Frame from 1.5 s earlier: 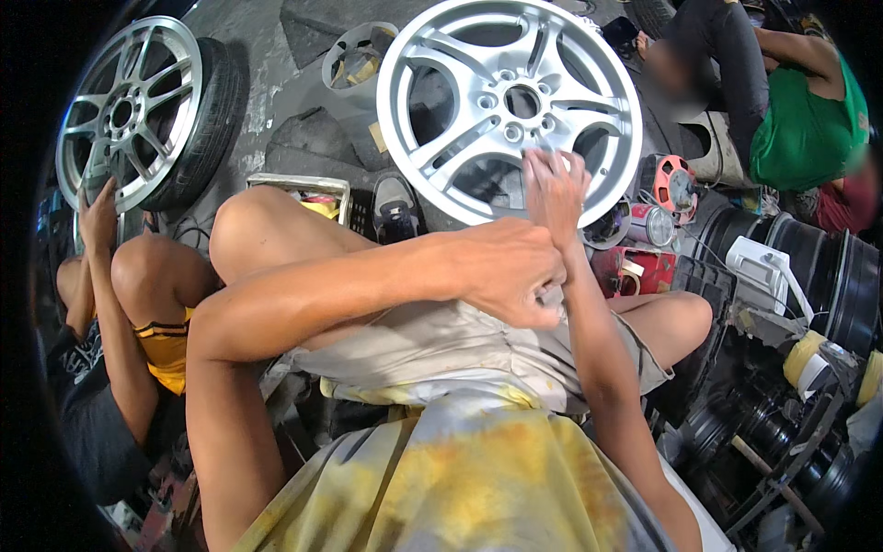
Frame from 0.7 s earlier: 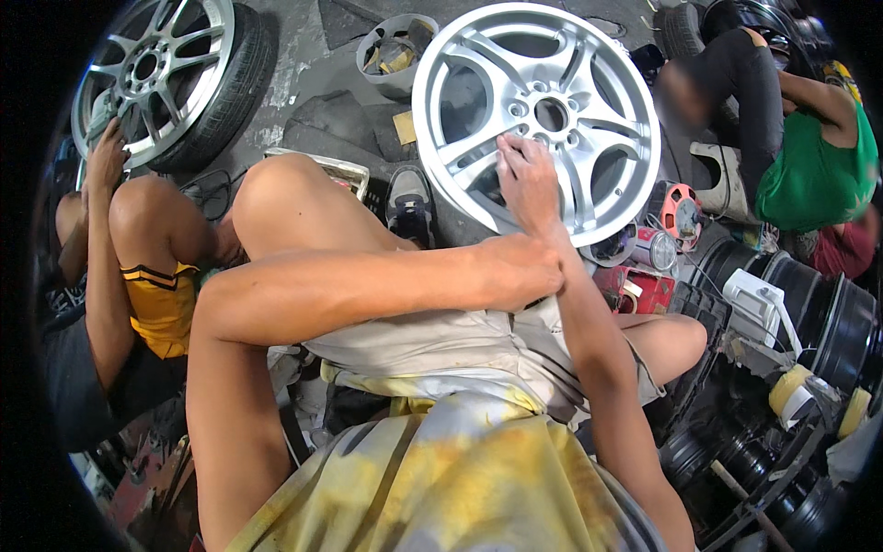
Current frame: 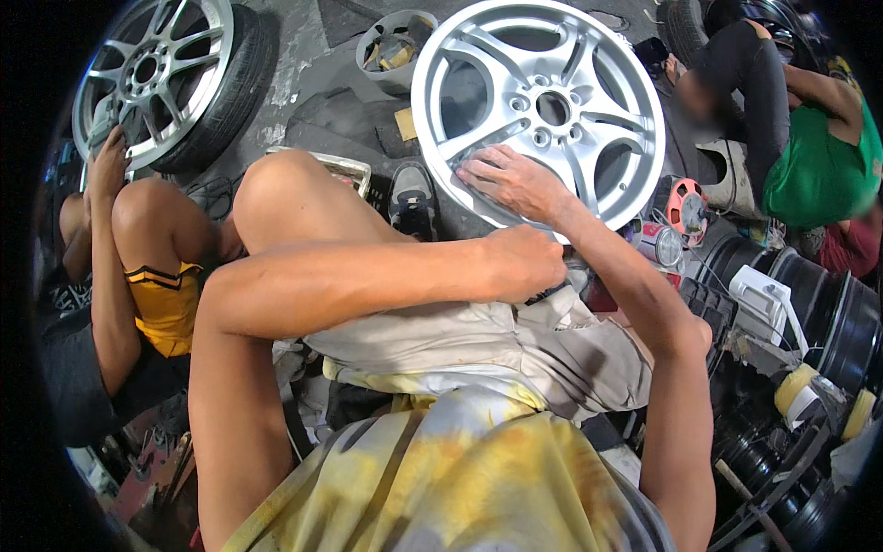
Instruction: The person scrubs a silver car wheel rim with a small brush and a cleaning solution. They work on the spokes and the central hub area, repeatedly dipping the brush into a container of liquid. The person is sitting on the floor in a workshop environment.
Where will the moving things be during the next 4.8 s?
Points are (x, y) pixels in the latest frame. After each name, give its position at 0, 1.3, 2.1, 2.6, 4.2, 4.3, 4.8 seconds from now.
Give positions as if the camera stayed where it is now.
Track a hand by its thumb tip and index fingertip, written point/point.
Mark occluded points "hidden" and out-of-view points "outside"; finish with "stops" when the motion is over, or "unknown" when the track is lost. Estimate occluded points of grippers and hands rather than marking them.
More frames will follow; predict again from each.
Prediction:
small grey scrubbing pad: (462, 168) (541, 137) hidden hidden hidden hidden hidden
left hand: (529, 278)/(529, 277) (507, 200)/(512, 192) (551, 218)/(569, 194) (545, 239)/(550, 227) (532, 230)/(532, 232) (536, 237)/(533, 238) (557, 247)/(553, 246)
right hand: (490, 190)/(469, 173) (541, 162)/(540, 146) (616, 147)/(615, 133) (591, 155)/(588, 149) (615, 127)/(616, 114) (629, 129)/(632, 120) (583, 87)/(584, 73)

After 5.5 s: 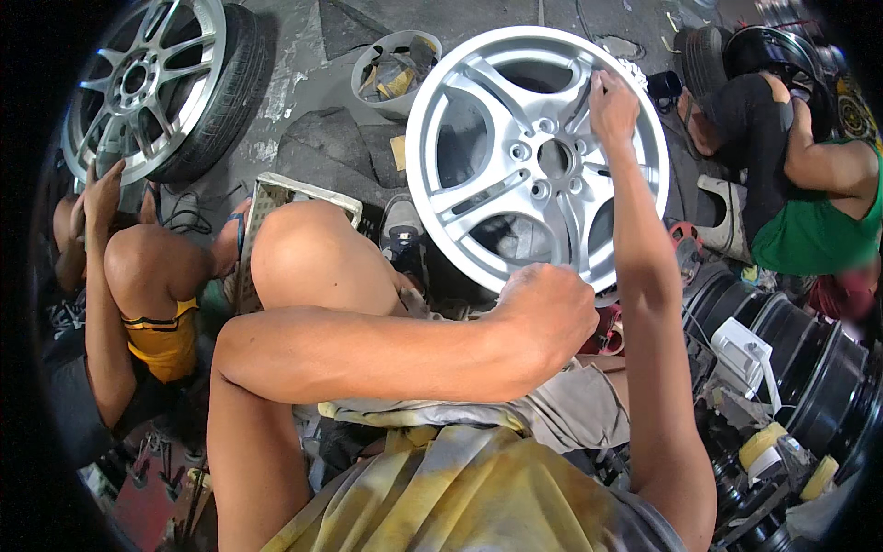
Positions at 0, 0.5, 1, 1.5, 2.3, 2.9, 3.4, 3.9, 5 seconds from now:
small grey scrubbing pad: hidden (579, 73) hidden hidden hidden (443, 200) (443, 195) hidden hidden
left hand: (532, 332)/(534, 324) (535, 335)/(538, 325) (538, 342)/(537, 337) (528, 351)/(542, 336) (514, 364)/(522, 353) (514, 371)/(526, 358) (521, 359)/(524, 351) (509, 346)/(511, 338) (477, 294)/(477, 274)
right hand: (599, 83)/(601, 77) (572, 91)/(574, 80) (482, 83)/(479, 69) (469, 96)/(462, 78) (469, 211)/(454, 198) (477, 218)/(457, 201) (466, 222)/(448, 200) (507, 226)/(501, 209) (587, 232)/(584, 210)

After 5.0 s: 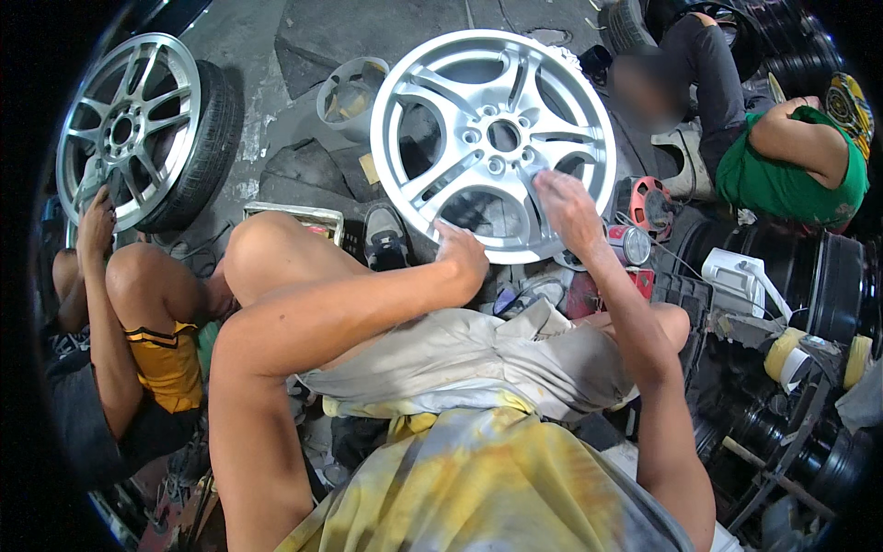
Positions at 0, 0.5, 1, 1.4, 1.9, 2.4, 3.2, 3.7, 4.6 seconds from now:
left hand: (461, 271)/(458, 255) (468, 268)/(468, 261) (504, 286)/(506, 285) (491, 315)/(487, 313) (477, 343)/(478, 340) (454, 321)/(456, 318) (472, 283)/(474, 277) (484, 274)/(476, 273) (548, 204)/(530, 219)
right hand: (550, 194)/(542, 174) (554, 165)/(548, 153) (537, 270)/(528, 256) (516, 260)/(513, 255) (387, 99)/(386, 83) (555, 269)/(548, 244) (511, 60)/(510, 49) (608, 237)/(605, 232) (534, 224)/(542, 206)

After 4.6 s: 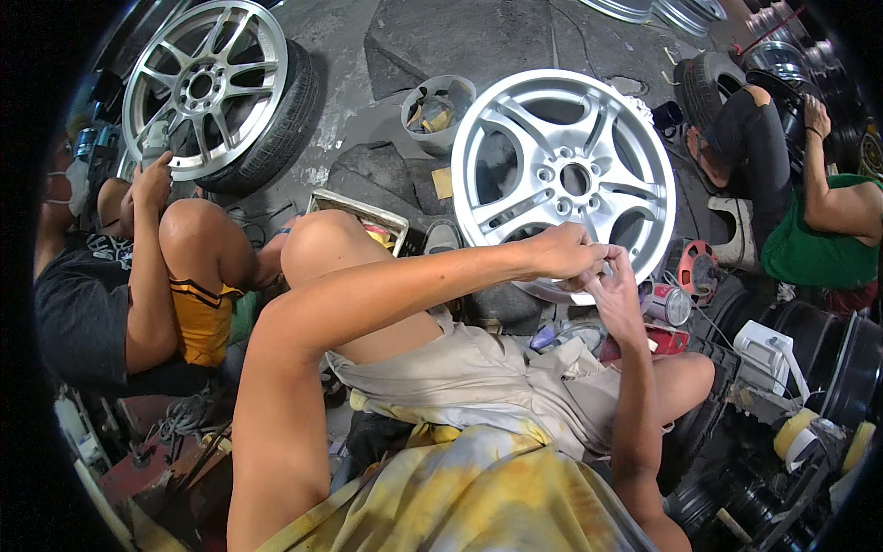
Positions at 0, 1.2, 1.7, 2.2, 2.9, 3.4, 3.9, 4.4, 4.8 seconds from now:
left hand: (606, 254)/(587, 264) (484, 115)/(471, 121) (466, 136)/(457, 135) (454, 138)/(449, 140) (471, 113)/(463, 115) (456, 170)/(448, 174) (554, 282)/(559, 269) (583, 328)/(580, 305) (588, 339)/(584, 311)
right hand: (590, 269)/(599, 254) (543, 267)/(557, 267) (539, 263)/(556, 261) (538, 262)/(555, 260) (539, 262)/(555, 261) (543, 262)/(556, 255) (512, 269)/(515, 259) (555, 280)/(556, 272) (560, 280)/(562, 274)

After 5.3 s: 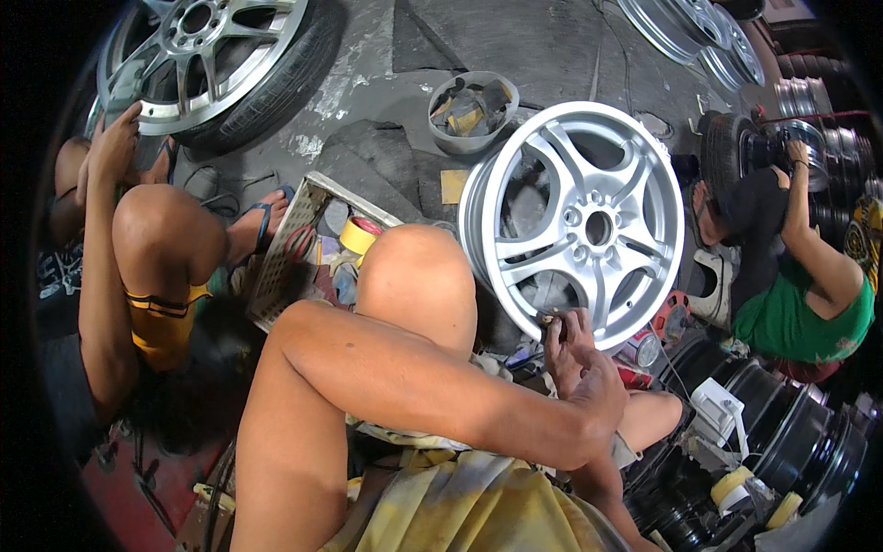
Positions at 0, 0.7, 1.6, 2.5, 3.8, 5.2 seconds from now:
left hand: (579, 391)/(580, 366) (551, 404)/(556, 384) (556, 391)/(555, 380) (527, 334)/(525, 321) (540, 336)/(537, 323) (561, 315)/(567, 305)
right hand: (559, 322)/(563, 317) (550, 349)/(543, 332) (647, 239)/(648, 228) (559, 360)/(561, 354) (577, 355)/(579, 352) (606, 385)/(608, 382)

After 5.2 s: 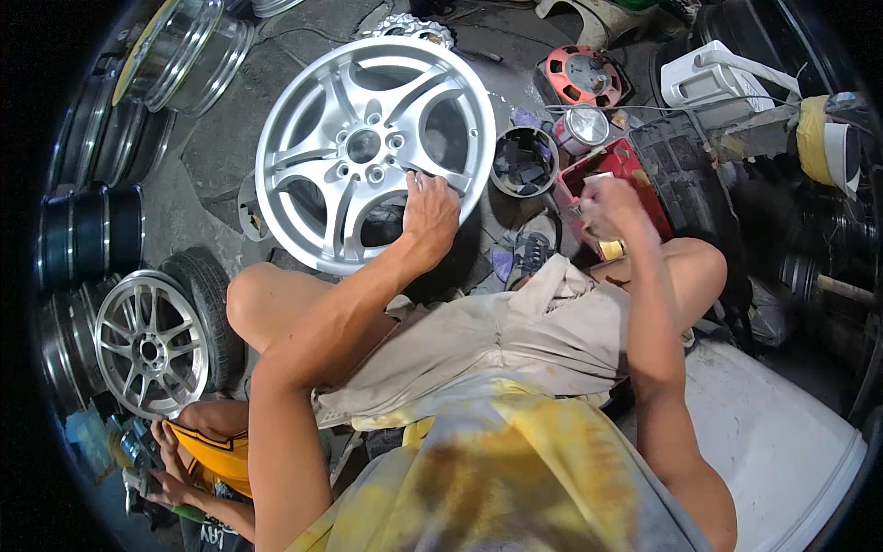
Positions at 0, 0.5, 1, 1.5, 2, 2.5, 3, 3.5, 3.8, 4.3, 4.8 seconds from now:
small grey scrubbing pad: hidden hidden (537, 157) (538, 155) (542, 143) (524, 159) (521, 153) (532, 169) (528, 169) (521, 166) (522, 178)
left hand: (449, 213)/(449, 199) (423, 189)/(421, 184) (455, 248)/(461, 234) (469, 265)/(472, 253) (478, 265)/(477, 255) (474, 270)/(474, 260) (476, 275)/(473, 264) (482, 286)/(479, 279) (469, 277)/(468, 266) (441, 229)/(456, 201) (450, 223)/(457, 207)
right hand: (581, 206)/(584, 202) (540, 169)/(538, 167) (542, 165)/(538, 162) (540, 157)/(542, 157) (547, 145)/(546, 149) (524, 170)/(530, 153) (531, 154)/(527, 146) (529, 167)/(532, 162) (527, 181)/(528, 169) (517, 175)/(526, 168) (522, 188)/(520, 172)

